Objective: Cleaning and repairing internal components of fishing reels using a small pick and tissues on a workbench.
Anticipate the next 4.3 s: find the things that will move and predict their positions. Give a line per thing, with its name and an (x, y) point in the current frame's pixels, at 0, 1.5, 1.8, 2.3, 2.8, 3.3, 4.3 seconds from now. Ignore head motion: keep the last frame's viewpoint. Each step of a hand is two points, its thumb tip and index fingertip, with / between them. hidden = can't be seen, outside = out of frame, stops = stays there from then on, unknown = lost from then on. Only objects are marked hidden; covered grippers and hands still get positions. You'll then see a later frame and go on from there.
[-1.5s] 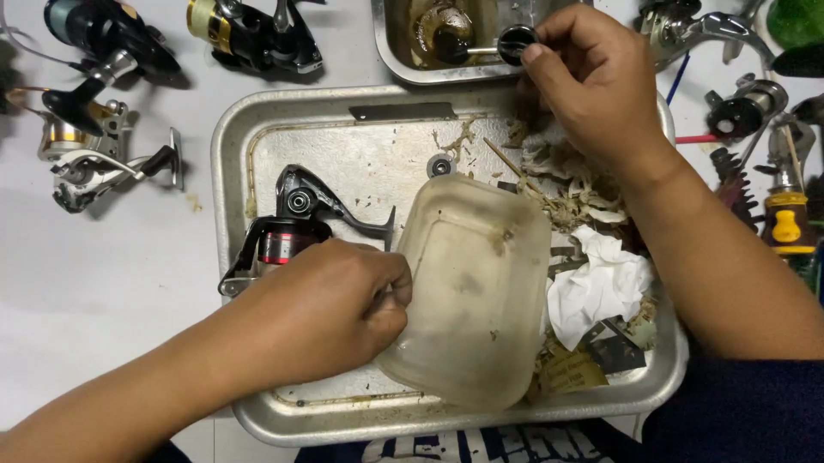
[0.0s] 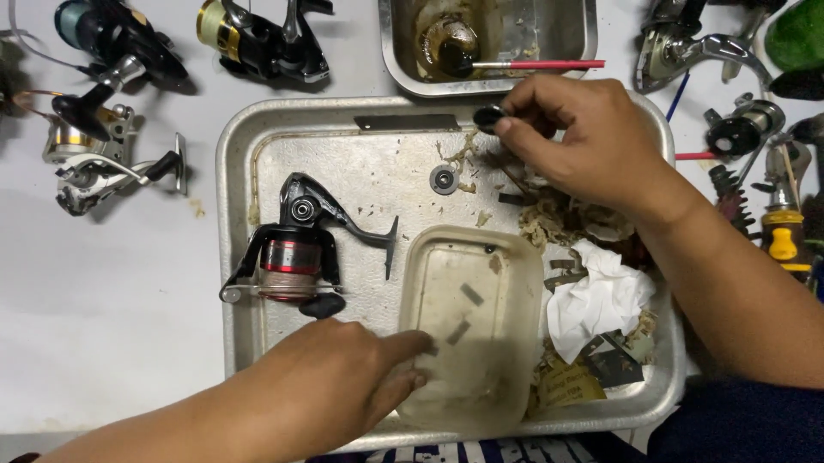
small grey disc with dark hub: (444, 179) hidden hidden (482, 255) (448, 239) (438, 180) (459, 282)
left hand: (423, 379)/(428, 346) (447, 227)/(460, 212) (463, 300)/(460, 283) (468, 265)/(476, 264) (435, 236)/(444, 236) (423, 176)/(431, 175) (451, 99)/(468, 83)
right hand: (503, 122)/(509, 122) (509, 131)/(511, 124) (500, 136)/(503, 134) stops

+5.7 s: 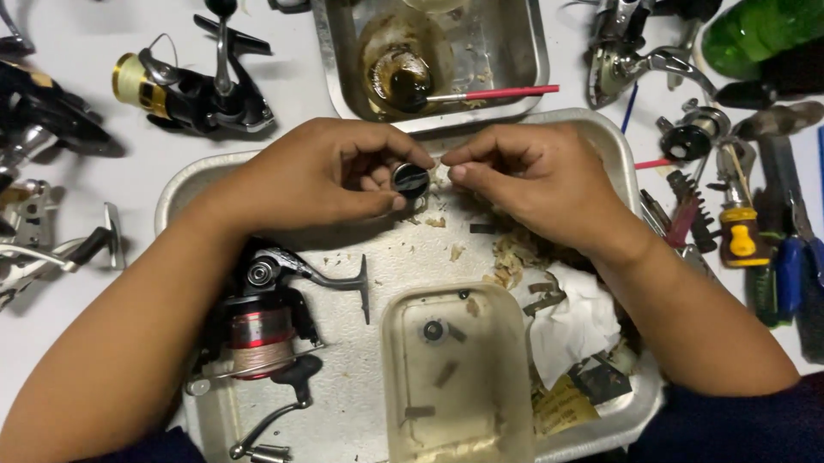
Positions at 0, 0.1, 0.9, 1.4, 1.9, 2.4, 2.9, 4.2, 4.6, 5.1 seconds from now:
round black cap with silver stripe: (409, 180) (403, 189) (394, 175) (387, 157) (381, 154) (376, 155) (395, 150) (355, 57) (349, 59) (348, 58)
thin wooden pick: hidden hidden (472, 191) (470, 205) (458, 207) (459, 201) (465, 235) stops
red-handled small brush: (487, 94) (487, 94) (487, 94) (487, 94) (487, 94) (487, 94) (487, 94) outside outside outside
left hand: (402, 204)/(431, 170) (398, 210)/(416, 180) (390, 202)/(415, 180) (390, 182)/(411, 161) (386, 176)/(405, 165) (380, 166)/(399, 165) (389, 159)/(428, 141) (346, 96)/(343, 22) stops
right hand: (452, 175)/(446, 162) (460, 173)/(468, 176) (492, 213)/(494, 197) (497, 212)/(488, 213) (483, 217)/(482, 210) (482, 209)/(478, 203) (479, 205)/(475, 193) outside outside outside

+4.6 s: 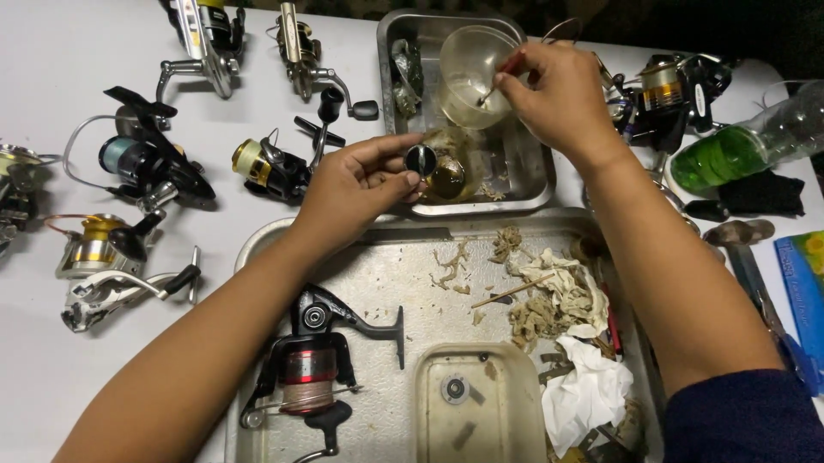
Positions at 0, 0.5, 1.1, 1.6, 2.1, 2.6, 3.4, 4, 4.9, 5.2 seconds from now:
round black cap with silver stripe: (420, 159) (418, 159) (420, 160) (426, 165) (430, 170) (429, 165) (427, 176) stops
red-handled small brush: (507, 71) (513, 71) (546, 56) (532, 145) (507, 163) (511, 162) (490, 173) (484, 176) (505, 184) (545, 88)
left hand: (411, 185)/(418, 138) (413, 183)/(417, 136) (413, 185)/(416, 137) (418, 191)/(424, 143) (424, 196)/(427, 147) (419, 192)/(424, 147) (421, 200)/(423, 139) (421, 200)/(431, 159) (421, 192)/(428, 154) (426, 201)/(432, 154)
right hand: (495, 80)/(499, 79) (503, 80)/(506, 81) (546, 58)/(546, 54) (537, 150)/(539, 142) (511, 166)/(514, 165) (512, 166)/(514, 160) (485, 178)/(488, 173) (479, 182)/(478, 177) (505, 186)/(508, 181) (543, 87)/(540, 87)

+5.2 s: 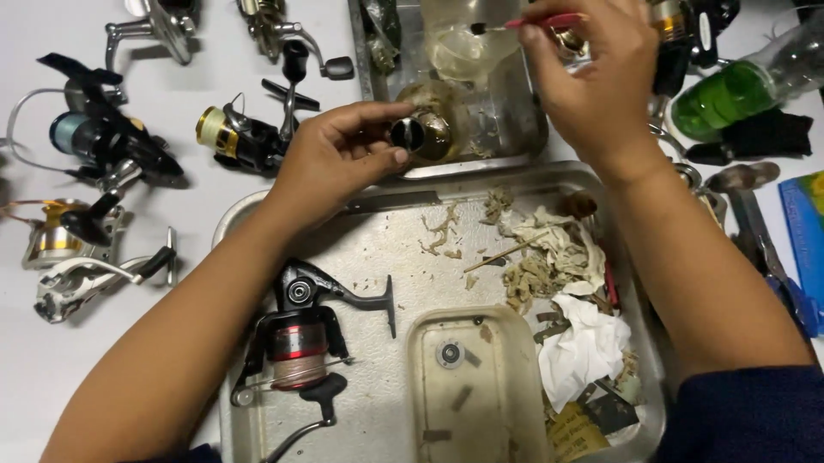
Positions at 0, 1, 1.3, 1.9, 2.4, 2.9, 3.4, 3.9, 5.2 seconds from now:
round black cap with silver stripe: (407, 134) (418, 161) (420, 166) (416, 171) (418, 171) (417, 177) (420, 170) (421, 169) (432, 176)
red-handled small brush: (528, 23) (452, 45) stops
left hand: (404, 162)/(408, 109) (420, 178)/(428, 147) (423, 179)/(427, 152) (420, 176)/(427, 159) (420, 186)/(428, 159) (415, 178)/(421, 165) (423, 192)/(436, 156) (421, 184)/(434, 154) (418, 177)/(431, 165)
right hand: (525, 22)/(522, 22) (429, 175)/(427, 162) (432, 173)/(429, 165) (426, 185)/(424, 177) (429, 184)/(426, 175) (424, 191)/(424, 181) (433, 182)/(431, 177) (435, 182)/(432, 177) (443, 185)/(443, 174)

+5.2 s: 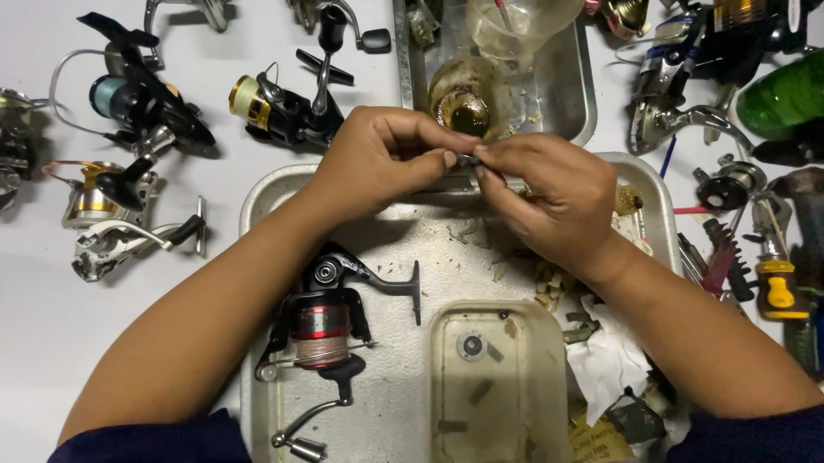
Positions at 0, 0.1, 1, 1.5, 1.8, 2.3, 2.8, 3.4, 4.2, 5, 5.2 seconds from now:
round black cap with silver stripe: (467, 159) (470, 158) (466, 170) (470, 163) (467, 166) (466, 173) (462, 179) (460, 181) stops
left hand: (453, 160)/(468, 147) (453, 163)/(470, 149) (450, 180)/(464, 169) (453, 181)/(467, 164) (456, 181)/(465, 165) (452, 183)/(459, 168) (453, 183)/(458, 171) (452, 186)/(459, 175) (448, 191)/(457, 180) (454, 192)/(458, 181) (457, 193)/(458, 181)
right hand: (479, 170)/(480, 158) (482, 166)/(484, 159) (483, 170)/(476, 159) (481, 164)/(474, 152) (478, 162)/(474, 150) (484, 174)/(472, 167) (475, 173)/(465, 176) (466, 179)/(463, 178) (471, 178)/(468, 180) (467, 176)/(465, 183) (462, 182)/(461, 186)

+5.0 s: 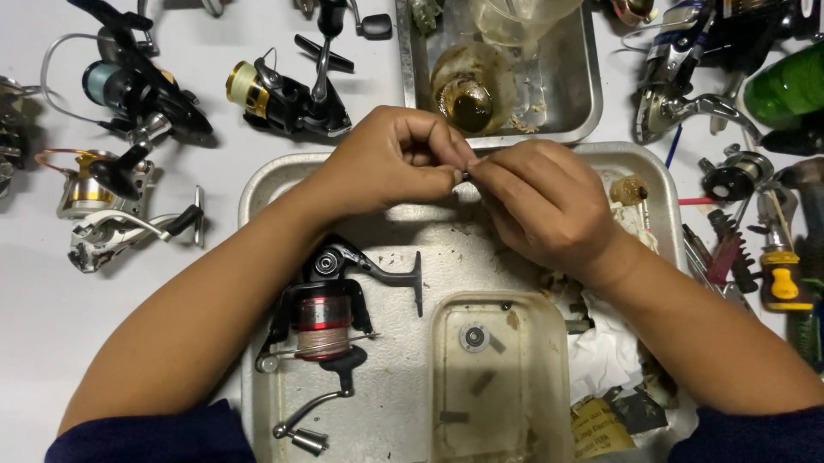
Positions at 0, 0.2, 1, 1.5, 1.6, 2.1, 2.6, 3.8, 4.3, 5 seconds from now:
right hand: (472, 164)/(470, 170) (467, 169)/(467, 173) (478, 173)/(475, 175) (482, 171)/(480, 163) (477, 173)/(474, 170) (474, 175)/(472, 175) (467, 175)/(465, 175) (488, 168)/(487, 165) (492, 171)/(492, 164) (482, 174)/(481, 176)

